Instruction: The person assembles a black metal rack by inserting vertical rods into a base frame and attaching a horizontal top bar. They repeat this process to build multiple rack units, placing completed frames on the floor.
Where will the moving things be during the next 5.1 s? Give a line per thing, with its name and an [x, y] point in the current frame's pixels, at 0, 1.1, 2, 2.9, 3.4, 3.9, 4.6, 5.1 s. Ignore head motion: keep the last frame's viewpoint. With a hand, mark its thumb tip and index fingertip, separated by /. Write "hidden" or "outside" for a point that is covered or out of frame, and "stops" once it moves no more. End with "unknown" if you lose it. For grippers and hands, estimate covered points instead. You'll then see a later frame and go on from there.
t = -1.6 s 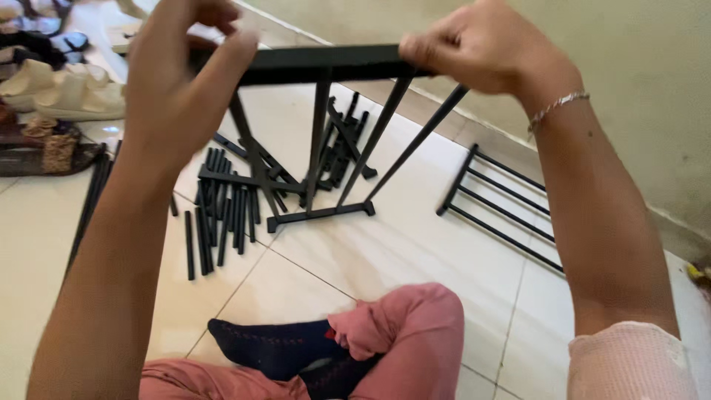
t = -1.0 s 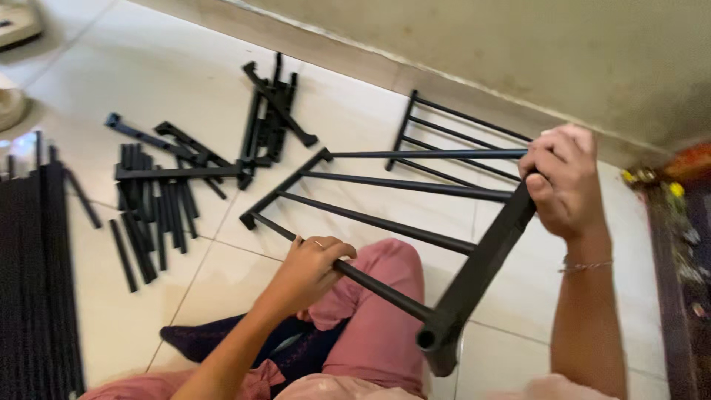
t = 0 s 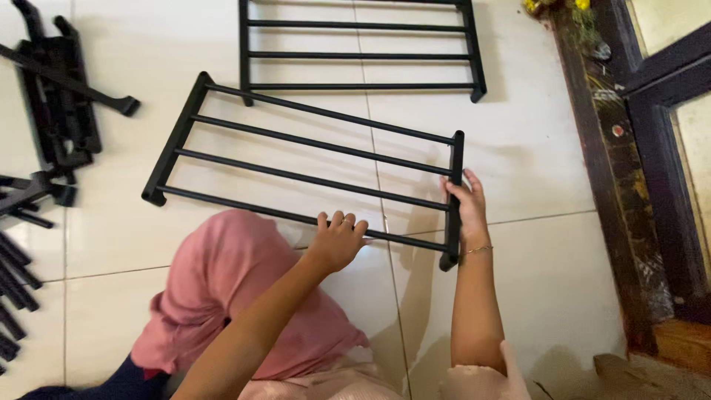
black four-rod rack shelf: [311, 169] [368, 156] [374, 137] [56, 311] stops
black plastic side bracket: [17, 198] [17, 198] [17, 198] [17, 198] [17, 198] [30, 198] [107, 210] [152, 242]
left hand: [362, 241]/[357, 228] [208, 200]/[212, 168] [263, 213]/[250, 196] [283, 185]/[260, 161] [47, 330]/[24, 326] [15, 337]/[1, 334] [22, 330]/[9, 330] [59, 319]/[44, 316]
right hand: [450, 184]/[463, 169] [465, 219]/[478, 199] [485, 198]/[507, 184] [409, 214]/[436, 192] [260, 199]/[257, 180] [54, 210]/[15, 199] [103, 234]/[106, 217] [160, 229]/[146, 228]

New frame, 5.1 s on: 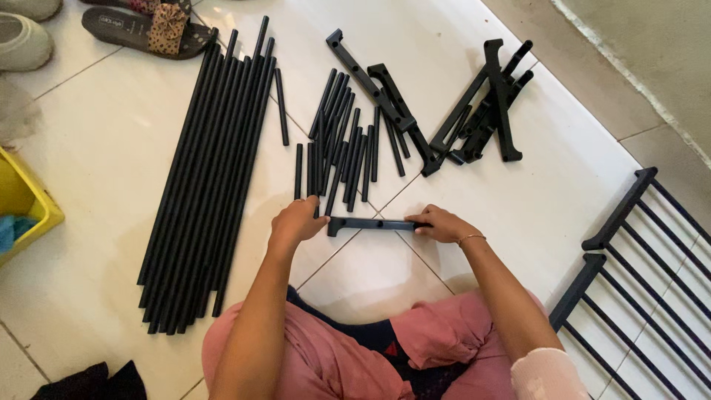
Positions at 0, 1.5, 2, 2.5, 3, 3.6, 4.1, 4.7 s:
black plastic side bracket: [380, 224] [404, 225] stops
long black rod: hidden hidden [215, 106] [344, 61] [345, 97] [361, 96] [391, 102] [423, 109]
long black rod: hidden hidden [237, 89] [393, 62] [599, 178] [342, 105] [308, 115] [305, 119]
left hand: [327, 220]/[315, 204] [241, 212]/[226, 212] [233, 187]/[225, 182] [338, 180]/[346, 165] [358, 169]/[360, 161] [365, 164]/[368, 140] [374, 167]/[377, 144] [382, 184]/[388, 175]
right hand: [415, 233]/[403, 221] [286, 245]/[283, 237] [281, 234]/[277, 226] [342, 169]/[331, 151] [491, 181]/[481, 212] [344, 214]/[349, 213] [352, 218]/[352, 211] [352, 224]/[355, 214]

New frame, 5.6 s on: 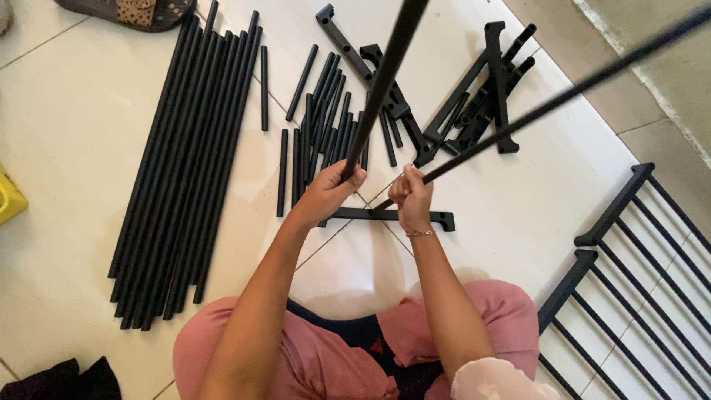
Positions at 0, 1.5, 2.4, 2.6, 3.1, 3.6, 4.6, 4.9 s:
long black rod: [378, 98] [395, 103] [453, 90] [466, 90] [453, 136] [429, 161] [448, 109] [451, 68]
long black rod: [522, 122] [518, 137] [510, 121] [510, 126] [477, 176] stops
long black rod: [229, 164] [229, 164] [229, 164] [229, 164] [229, 164] [234, 153] [297, 192] [309, 255]
left hand: [365, 174]/[358, 184] [370, 186]/[343, 199] [381, 172]/[371, 187] [383, 174]/[375, 186] [403, 177]/[400, 180] [415, 181]/[417, 188] [389, 181]/[389, 179] [376, 183]/[376, 184]
right hand: [409, 166]/[413, 192] [386, 189]/[393, 206] [370, 192]/[366, 196] [364, 201]/[371, 190] [281, 248]/[277, 236] [206, 254]/[205, 242] [325, 268]/[335, 241] [423, 321]/[423, 309]

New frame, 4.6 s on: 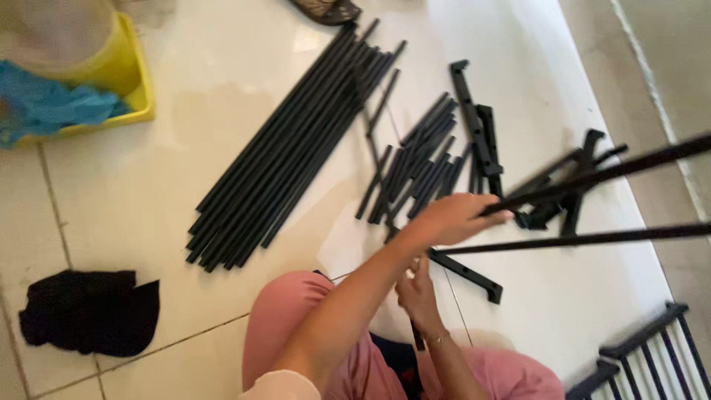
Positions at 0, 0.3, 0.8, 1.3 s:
long black rod: [589, 180] [606, 150] [518, 127] [518, 135]
long black rod: [383, 194] [373, 253] [543, 353] outside
left hand: [512, 217]/[495, 216] [498, 215]/[482, 215] [472, 208]/[447, 215] [466, 210]/[441, 222]
right hand: [395, 270]/[407, 249] [464, 351]/[466, 341] outside [586, 341]/[572, 348]

